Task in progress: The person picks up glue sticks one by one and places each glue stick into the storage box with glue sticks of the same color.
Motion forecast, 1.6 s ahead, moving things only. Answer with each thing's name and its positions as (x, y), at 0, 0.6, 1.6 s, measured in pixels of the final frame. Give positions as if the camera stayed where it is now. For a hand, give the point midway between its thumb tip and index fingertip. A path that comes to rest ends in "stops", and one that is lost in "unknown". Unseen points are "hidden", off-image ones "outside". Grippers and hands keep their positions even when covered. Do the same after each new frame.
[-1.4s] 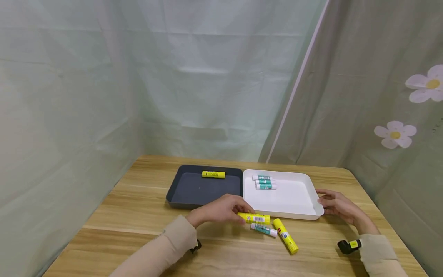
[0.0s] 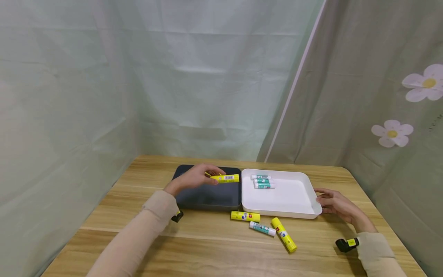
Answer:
yellow glue stick: (224, 178) (217, 174) (212, 173)
left hand: (214, 179) (206, 174) (202, 173)

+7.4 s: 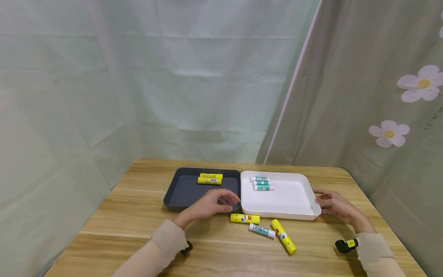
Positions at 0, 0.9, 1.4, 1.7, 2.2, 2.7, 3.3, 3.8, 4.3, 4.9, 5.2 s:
green and white glue stick: (262, 230) (262, 230) (262, 230) (262, 230) (262, 230) (262, 231) (260, 233) (260, 232) (259, 226) (261, 199) (262, 189)
left hand: (229, 206) (239, 217) (247, 224) (249, 227) (250, 231) (251, 233) (248, 235) (248, 233) (249, 226) (250, 200) (250, 190)

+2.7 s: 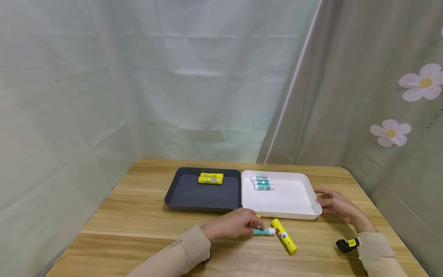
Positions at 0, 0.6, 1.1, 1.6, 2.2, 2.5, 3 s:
green and white glue stick: (262, 231) (260, 232) (260, 232) (260, 225) (261, 198) (262, 189) (262, 183)
left hand: (251, 233) (249, 235) (248, 233) (249, 225) (250, 199) (251, 189) (252, 183)

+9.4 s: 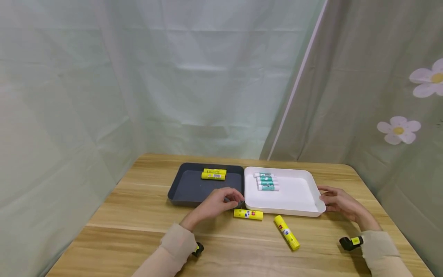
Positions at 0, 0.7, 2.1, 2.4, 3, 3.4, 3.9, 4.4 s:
yellow glue stick: (248, 214) (248, 214) (249, 216) (250, 219) (249, 221) (249, 223) stops
left hand: (233, 203) (234, 208) (239, 218) (240, 219) (240, 221) (240, 221) (239, 225) (239, 228)

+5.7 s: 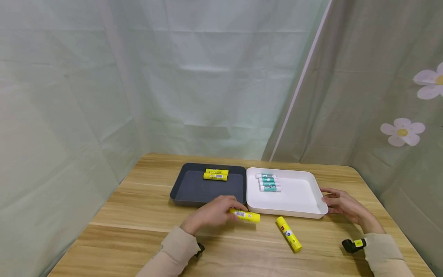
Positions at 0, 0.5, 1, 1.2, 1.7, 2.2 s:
yellow glue stick: (245, 215) (240, 209) (230, 196) (225, 191) (216, 181) (213, 177)
left hand: (235, 217) (231, 210) (220, 197) (215, 193) (206, 181) (203, 177)

